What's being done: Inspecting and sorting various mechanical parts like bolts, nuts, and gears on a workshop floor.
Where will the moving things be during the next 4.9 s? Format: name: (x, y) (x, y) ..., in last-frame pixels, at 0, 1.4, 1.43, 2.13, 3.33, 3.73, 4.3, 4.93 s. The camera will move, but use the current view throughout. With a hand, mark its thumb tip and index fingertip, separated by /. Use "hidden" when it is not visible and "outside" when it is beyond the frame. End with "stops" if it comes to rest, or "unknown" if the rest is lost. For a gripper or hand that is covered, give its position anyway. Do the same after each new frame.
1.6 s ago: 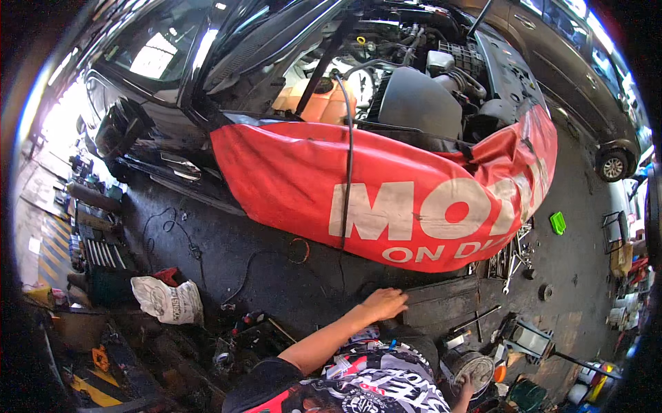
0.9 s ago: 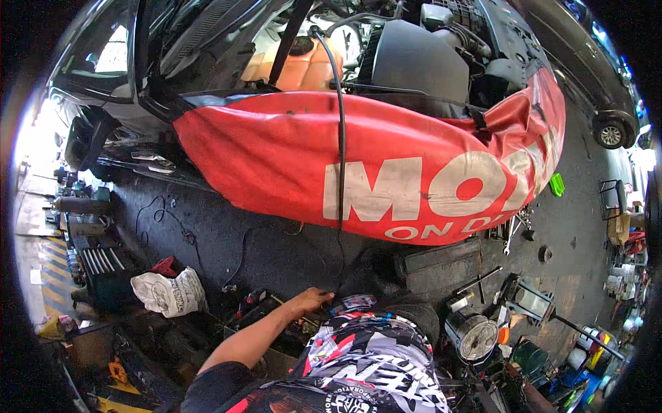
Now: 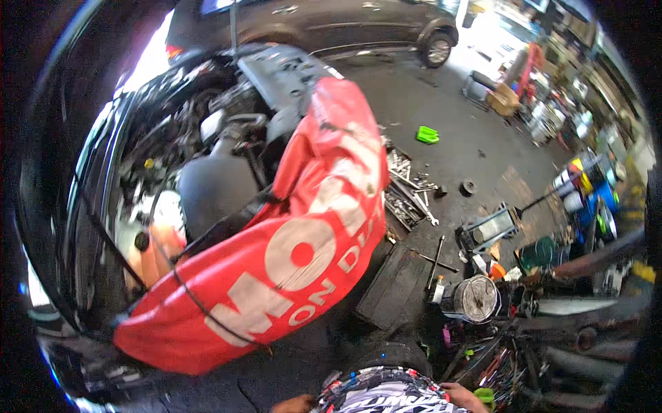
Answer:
left hand: (305, 409)/(311, 405) (416, 363)/(409, 369) (420, 358)/(413, 365) (463, 242)/(457, 249) (472, 149)/(474, 153) (457, 108)/(457, 111) (496, 131)/(500, 137) (480, 136)/(479, 138)
right hand: (439, 391)/(434, 391) (489, 394)/(481, 394) (490, 394)/(483, 393) (529, 261)/(524, 264) (497, 120)/(497, 123) (479, 95)/(480, 98) (457, 105)/(457, 107) (453, 129)/(453, 131)

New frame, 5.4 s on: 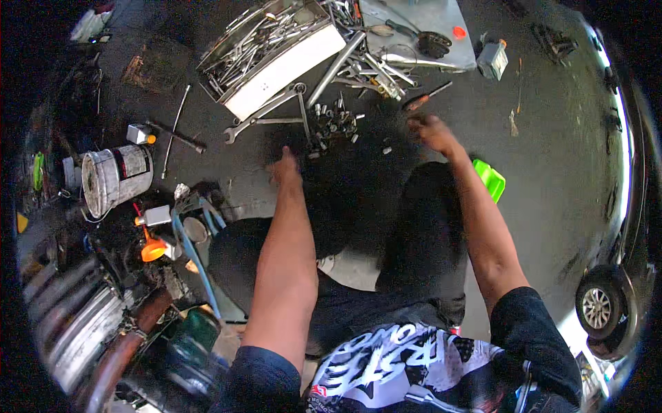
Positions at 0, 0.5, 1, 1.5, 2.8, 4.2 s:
small black parts cup: (279, 158) (312, 155) (378, 152) (376, 148) hidden (439, 142)
left hand: (293, 153)/(276, 158) (329, 162)/(312, 165) (389, 176)/(378, 165) (358, 152)/(349, 151) (343, 65)/(340, 67) (240, 208)/(233, 213)
right hand: (407, 124)/(407, 121) (490, 184)/(494, 180) (486, 180)/(486, 175) (492, 179)/(489, 181) (418, 113)/(416, 103) (448, 150)/(455, 136)

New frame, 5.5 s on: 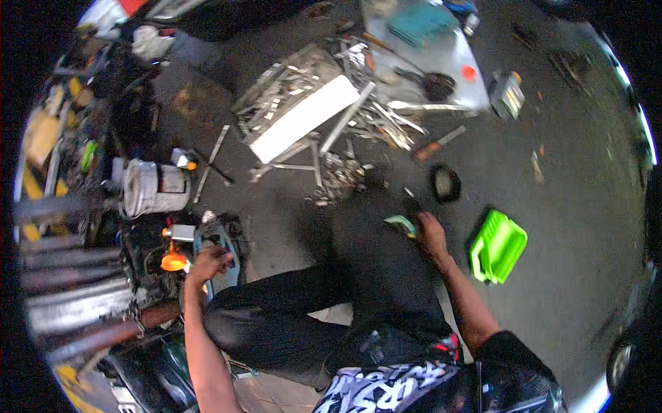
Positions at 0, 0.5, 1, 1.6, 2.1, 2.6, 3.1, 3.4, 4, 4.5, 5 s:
small black parts cup: (446, 184) (446, 184) (446, 184) (446, 184) (434, 185) (414, 176) stops
small chrome socket: (409, 192) (409, 192) (391, 183) hidden hidden hidden hidden hidden hidden hidden hidden
handful of nuts and bolts: (346, 178) (346, 178) (346, 178) (346, 178) (346, 178) (346, 178) (355, 178) (360, 174) (357, 171) (402, 177) (409, 175)
left hand: (231, 253)/(228, 260) (231, 266)/(228, 270) (219, 239)/(222, 250) (203, 211)/(208, 225) (192, 230)/(199, 243) (212, 232)/(215, 248) (215, 232)/(215, 247) stops
right hand: (420, 225)/(418, 216) (417, 210)/(416, 196) (392, 187)/(397, 184) (266, 246)/(261, 225) (442, 188)/(446, 178) (351, 177)/(361, 158) (366, 178)/(364, 170) (369, 181)/(369, 177) (351, 176)/(355, 163) (406, 170)/(403, 165) (416, 183)/(416, 169)

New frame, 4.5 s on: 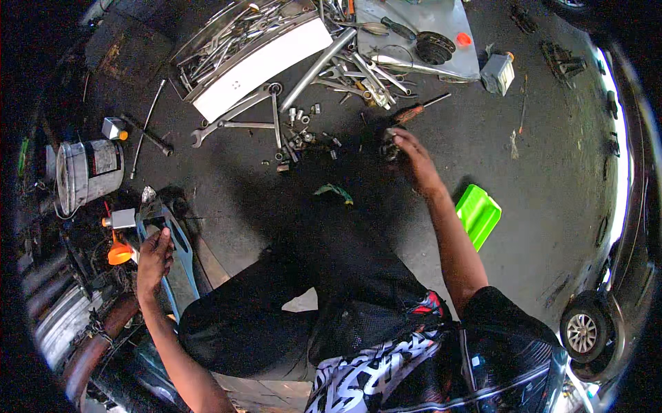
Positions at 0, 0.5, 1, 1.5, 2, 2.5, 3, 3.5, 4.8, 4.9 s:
small thin wrench: hidden hidden hidden hidden hidden (440, 159) (427, 164) stops
right hand: (399, 140)/(390, 132) (399, 150)/(401, 136) (359, 158)/(359, 140) (434, 146)/(444, 143) (418, 142)/(419, 143) (439, 159)/(448, 153) (364, 135)/(360, 119) (367, 143)/(366, 134) (321, 146)/(317, 136) (320, 148)/(313, 141)

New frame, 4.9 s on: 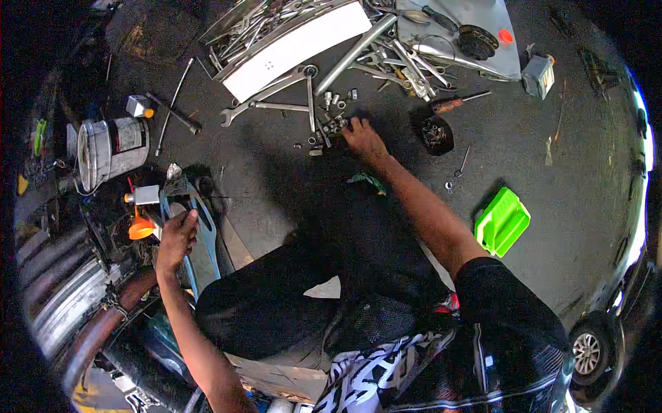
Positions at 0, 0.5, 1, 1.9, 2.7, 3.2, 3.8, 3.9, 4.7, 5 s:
long steel bolt: hidden (363, 120) (443, 135) hidden hidden hidden hidden hidden hidden hidden
small steel nut: hidden hidden hidden hidden hidden hidden hidden (347, 131) (356, 127) (398, 123)
right hand: (355, 135)/(348, 127) (371, 137)/(373, 129) (449, 154)/(447, 148) (436, 131)/(436, 120) (339, 126)/(331, 114) (363, 128)/(366, 120) (395, 133)/(395, 120) (363, 135)/(356, 120) (358, 135)/(353, 122) (402, 134)/(402, 123)

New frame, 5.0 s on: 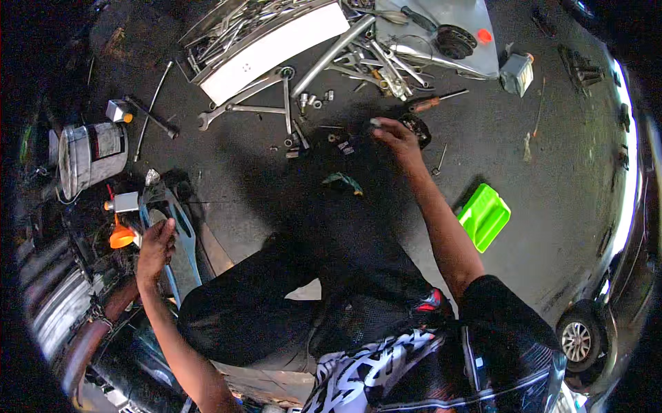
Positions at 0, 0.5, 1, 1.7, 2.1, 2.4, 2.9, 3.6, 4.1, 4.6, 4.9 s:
right hand: (379, 134)/(378, 123) (424, 136)/(427, 128) (417, 145)/(409, 136) (415, 126)/(415, 121) (408, 120)/(415, 119) (406, 120)/(413, 117) (354, 133)/(358, 128) (382, 141)/(383, 133) (337, 137)/(332, 127) (347, 143)/(339, 131) (343, 143)/(335, 131)

